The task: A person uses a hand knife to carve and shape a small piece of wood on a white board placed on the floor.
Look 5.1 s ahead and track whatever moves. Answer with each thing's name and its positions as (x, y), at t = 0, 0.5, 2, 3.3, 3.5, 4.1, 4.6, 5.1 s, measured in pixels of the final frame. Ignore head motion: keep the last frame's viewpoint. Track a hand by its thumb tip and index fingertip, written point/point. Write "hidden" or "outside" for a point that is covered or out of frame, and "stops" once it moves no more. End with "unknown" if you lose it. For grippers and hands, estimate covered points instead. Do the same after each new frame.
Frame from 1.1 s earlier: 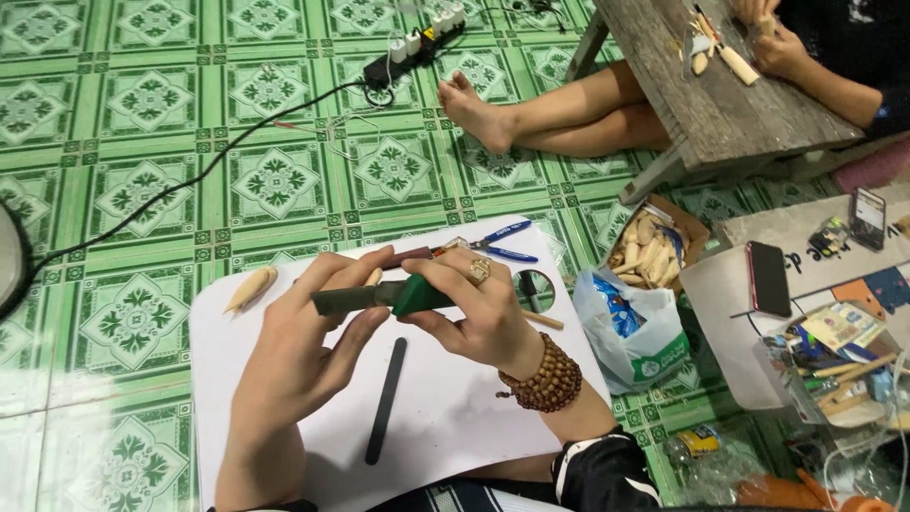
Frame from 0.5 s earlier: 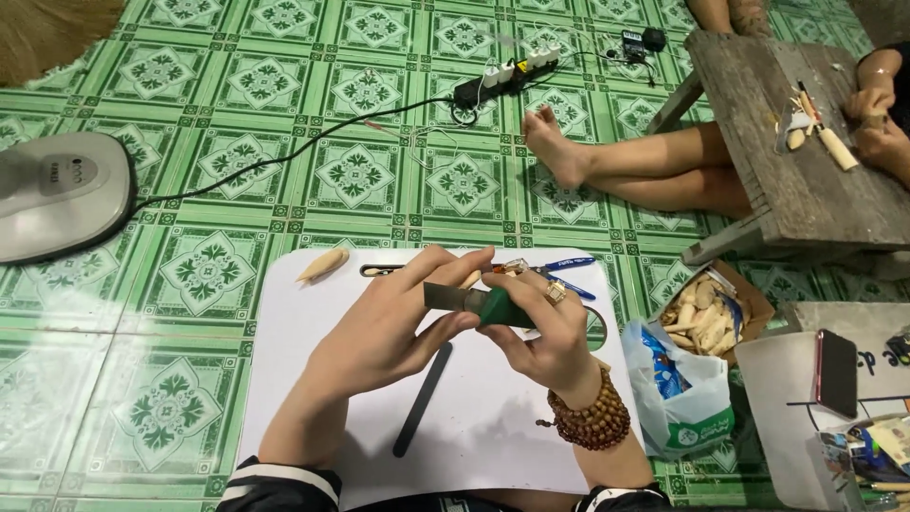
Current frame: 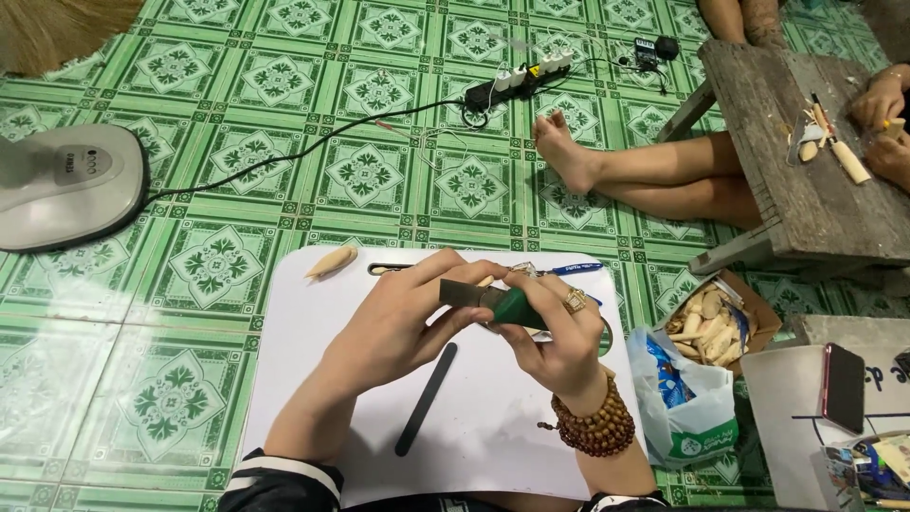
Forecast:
green-handled carving knife: (499, 302) (506, 300) (537, 291) (520, 297) (508, 298) (541, 286) (519, 295) (557, 275)
small pale wood piece: (483, 282) (488, 274) (465, 269) (463, 285) (475, 271) (468, 269) (480, 274) (463, 264)
left hand: (483, 310)/(495, 270) (489, 303)/(503, 251) (459, 265)/(486, 262) (493, 300)/(494, 272) (495, 309)/(490, 267) (470, 280)/(480, 262) (493, 310)/(482, 277) (474, 278)/(475, 261)
right hand: (498, 325)/(516, 276) (494, 323)/(507, 277) (527, 320)/(535, 264) (508, 324)/(525, 272) (499, 324)/(514, 276) (533, 310)/(546, 268) (516, 320)/(533, 272) (543, 299)/(565, 256)

